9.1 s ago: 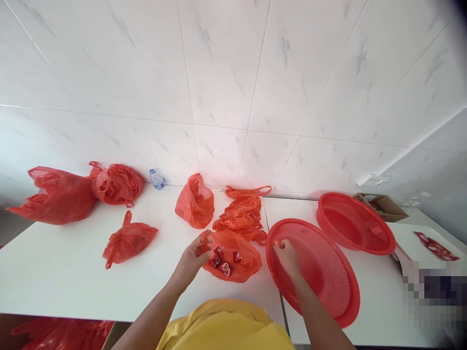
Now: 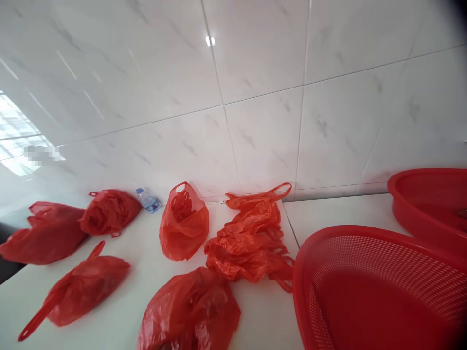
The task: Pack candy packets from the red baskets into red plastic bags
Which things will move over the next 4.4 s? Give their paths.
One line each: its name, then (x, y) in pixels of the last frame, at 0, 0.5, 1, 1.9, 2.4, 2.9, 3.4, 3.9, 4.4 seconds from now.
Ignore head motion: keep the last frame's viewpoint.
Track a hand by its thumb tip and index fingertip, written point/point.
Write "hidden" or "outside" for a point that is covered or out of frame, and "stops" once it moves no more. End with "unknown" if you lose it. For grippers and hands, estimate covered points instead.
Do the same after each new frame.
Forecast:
red plastic bag: (190, 313) outside outside (186, 326) (196, 319) (198, 311) (193, 318) (181, 337) (172, 344)

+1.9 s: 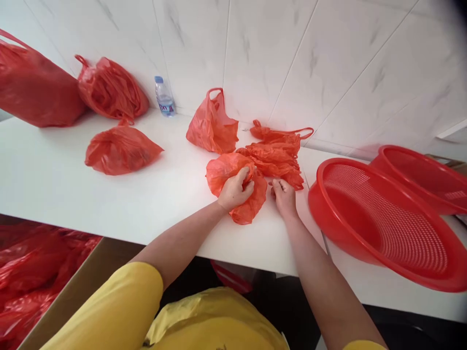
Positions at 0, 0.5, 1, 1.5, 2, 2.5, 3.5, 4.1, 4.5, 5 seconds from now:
red plastic bag: (236, 185) (236, 186) (236, 184) (235, 186) (233, 189) (236, 186) (239, 179) (245, 181) (240, 177) (237, 174)
pile of flat red plastic bags: (276, 156) (276, 156) (276, 156) (276, 156) (276, 156) (276, 156) (276, 156) (277, 140) (279, 146) (279, 146)
left hand: (250, 184)/(252, 178) (250, 186)/(252, 174) (250, 185)/(253, 175) (250, 185)/(252, 178) (248, 179)/(249, 172) (241, 175)/(241, 177) (220, 151)/(208, 132) (225, 163)/(224, 164) (222, 163)/(216, 164) unknown
right hand: (274, 180)/(269, 186) (281, 182)/(274, 187) (281, 181)/(274, 187) (278, 180)/(273, 185) (280, 177)/(275, 185) (290, 180)/(284, 186) (278, 173)/(278, 161) (266, 156)/(274, 146) (284, 160)/(284, 153) (263, 176)/(269, 163)

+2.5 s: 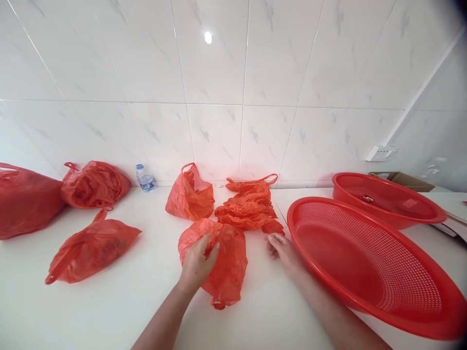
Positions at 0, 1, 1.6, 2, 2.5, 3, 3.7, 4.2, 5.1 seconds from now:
red plastic bag: (215, 259) (218, 247) (227, 246) (220, 243) (215, 243) (232, 245) (225, 251) (233, 249) (235, 230)
pile of flat red plastic bags: (250, 206) (250, 206) (248, 195) (251, 201) stops
left hand: (218, 246)/(219, 247) (194, 225)/(182, 210) (204, 233)/(204, 233) (200, 235)/(195, 236) unknown
right hand: (266, 235)/(265, 242) (251, 234)/(250, 220) (243, 212)/(248, 200) (256, 216)/(256, 207) (239, 241)/(242, 225) (271, 225)/(264, 209) (271, 221)/(255, 221) (260, 225)/(248, 228) unknown

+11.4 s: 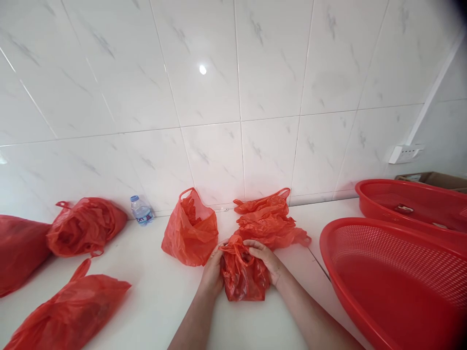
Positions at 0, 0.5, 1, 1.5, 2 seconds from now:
left hand: (225, 245)/(230, 239) (229, 249)/(233, 247) (234, 255)/(233, 256) (228, 251)/(227, 255) (228, 251)/(227, 254)
right hand: (250, 250)/(245, 242) (248, 251)/(246, 252) (251, 248)/(248, 249) (252, 250)/(247, 241) (254, 245)/(250, 236)

